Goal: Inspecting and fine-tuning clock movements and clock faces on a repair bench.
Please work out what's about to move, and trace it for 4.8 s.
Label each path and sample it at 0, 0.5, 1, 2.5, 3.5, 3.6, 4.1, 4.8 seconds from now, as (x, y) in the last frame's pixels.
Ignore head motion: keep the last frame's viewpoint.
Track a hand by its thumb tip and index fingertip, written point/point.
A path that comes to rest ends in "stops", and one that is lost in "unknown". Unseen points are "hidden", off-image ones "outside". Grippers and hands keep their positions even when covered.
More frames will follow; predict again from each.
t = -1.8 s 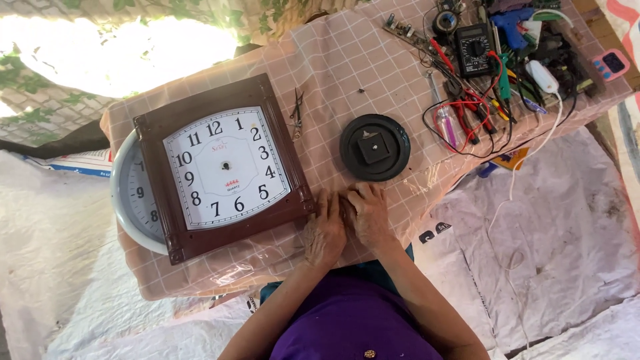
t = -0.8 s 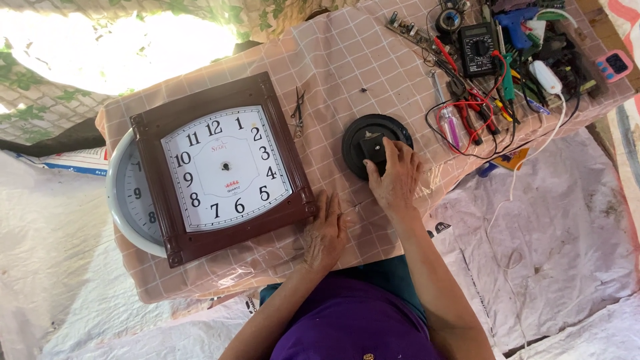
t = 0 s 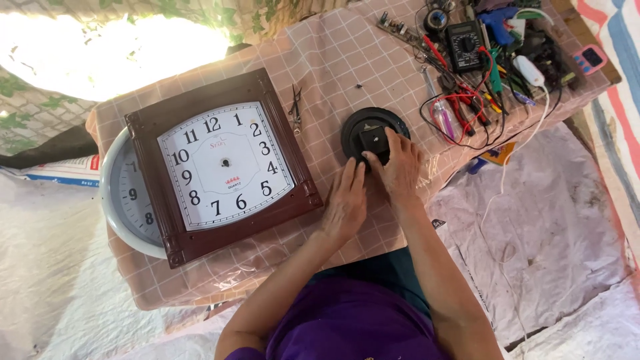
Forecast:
round black plastic clock housing: (375, 140) (375, 136) (376, 136) (379, 140) (383, 136) (387, 132) (392, 95) (386, 101)
left hand: (363, 186)/(363, 164) (377, 163)/(368, 141) (374, 161)/(367, 142) (365, 159)/(365, 139) (358, 157)/(347, 129) (353, 157)/(344, 129) (379, 158)/(374, 126) (383, 150)/(378, 144)
right hand: (364, 153)/(388, 127) (381, 156)/(388, 136) (381, 159)/(387, 144) (387, 166)/(392, 146) (372, 149)/(394, 125) (376, 148)/(399, 123) (383, 112)/(401, 83) (411, 144)/(405, 132)

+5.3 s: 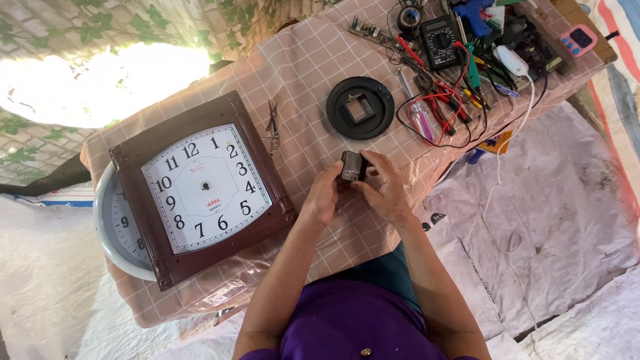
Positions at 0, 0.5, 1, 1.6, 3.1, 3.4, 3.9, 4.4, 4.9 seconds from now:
black square clock movement: (352, 166) (361, 175) (359, 177) (360, 177) (342, 162) (339, 158) (339, 158) (344, 162) (342, 164)
left hand: (342, 155)/(338, 160) (346, 162)/(363, 157) (349, 162)/(362, 166) (349, 167)/(365, 158) (332, 155)/(336, 147) (334, 151)/(338, 138) (334, 154)/(341, 140) (332, 152)/(346, 143) (335, 160)/(344, 142)
right hand: (349, 182)/(361, 150) (362, 192)/(369, 152) (355, 191)/(365, 156) (356, 197)/(372, 153) (339, 173)/(340, 151) (336, 167)/(338, 147) (335, 171)/(344, 143) (350, 182)/(354, 136) (341, 164)/(339, 142)

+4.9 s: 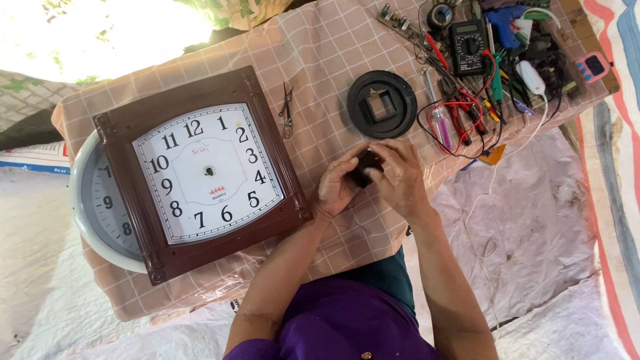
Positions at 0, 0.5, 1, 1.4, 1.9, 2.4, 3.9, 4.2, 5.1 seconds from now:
black square clock movement: (366, 167) (367, 162) (358, 160) (352, 157) (356, 155) (354, 161) (357, 156) (358, 157) (360, 163)
right hand: (365, 167)/(369, 144) (367, 169)/(364, 143) (364, 161)/(360, 146) (353, 168)/(355, 152) (359, 168)/(359, 155) (351, 170)/(352, 153) (361, 173)/(364, 158) (363, 170)/(365, 158) (360, 172)/(359, 154)

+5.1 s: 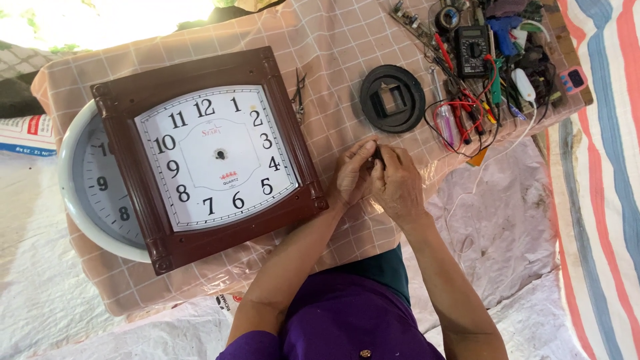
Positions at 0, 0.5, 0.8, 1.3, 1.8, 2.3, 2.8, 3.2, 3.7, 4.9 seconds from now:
black square clock movement: (376, 155) (376, 158) (383, 164) (392, 157) (385, 150) (381, 151) (381, 153) (382, 148) (386, 149) (396, 160)
left hand: (369, 144)/(375, 139) (368, 140)/(382, 139) (377, 139)/(390, 150) (390, 163)/(392, 137) (398, 168)/(386, 130) (398, 166)/(386, 133) (388, 169)/(382, 136) (389, 163)/(381, 132) (400, 163)/(386, 130) (391, 162)/(399, 139)
right hand: (378, 163)/(378, 146) (387, 168)/(382, 147) (383, 170)/(385, 140) (393, 163)/(396, 139) (394, 153)/(393, 136) (386, 150)/(385, 143) (385, 150)/(383, 143) (385, 151)/(387, 143) (401, 147)/(390, 130) (411, 159)/(415, 137)

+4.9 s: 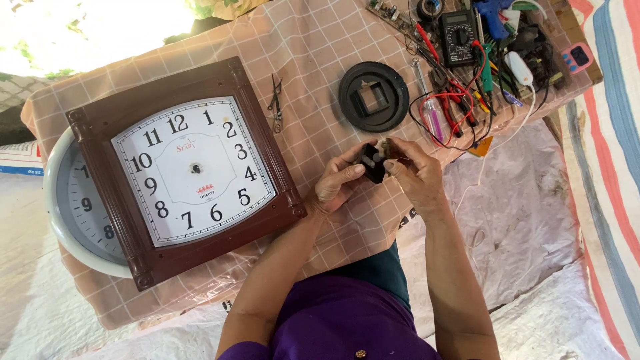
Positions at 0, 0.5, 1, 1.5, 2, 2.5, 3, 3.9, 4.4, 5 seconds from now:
black square clock movement: (370, 163) (370, 162) (368, 161) (364, 155) (386, 174) (305, 174) (311, 190) (340, 210) (336, 210) (287, 202)
left hand: (364, 166)/(373, 140) (359, 163)/(372, 139) (353, 162)/(372, 137) (346, 158)/(365, 130) (367, 179)/(384, 147) (282, 189)/(298, 141) (291, 206)/(306, 157) (326, 230)/(341, 174) (319, 228)/(337, 172) (266, 225)/(283, 167)
right hand: (385, 162)/(389, 138) (398, 162)/(399, 139) (385, 159)/(397, 138) (377, 168)/(375, 163) (373, 187)/(372, 182) (336, 198)/(334, 193) (346, 195)/(341, 194) (352, 213)/(350, 207) (368, 212)/(356, 218) (324, 194)/(324, 186)

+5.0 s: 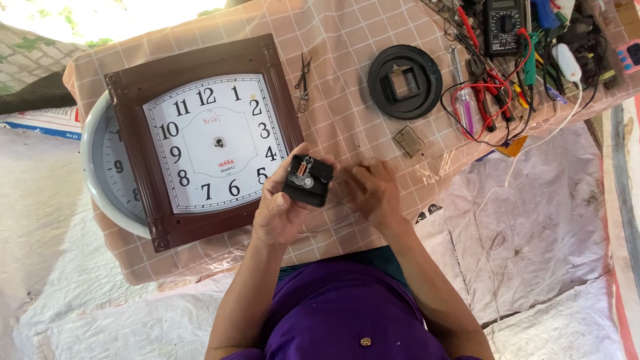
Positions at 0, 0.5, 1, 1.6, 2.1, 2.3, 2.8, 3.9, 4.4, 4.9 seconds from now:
black square clock movement: (308, 180) (318, 181) (349, 196) (357, 199) (371, 209) (372, 208) (371, 210) (383, 201) stops
left hand: (285, 200)/(307, 145) (297, 201)/(312, 151) (338, 223)/(345, 161) (344, 223)/(355, 166) (356, 226)/(373, 175) (358, 226)/(375, 174) (362, 230)/(377, 175) (367, 210)/(395, 166) stops
right hand: (344, 178)/(345, 170) (358, 174)/(355, 173) (364, 199)/(361, 199) (373, 215)/(367, 204) (385, 204)/(389, 184) (386, 203)/(388, 183) (382, 207)/(383, 188) (401, 200)/(399, 186) (395, 193)/(400, 184) (392, 194)/(402, 182)

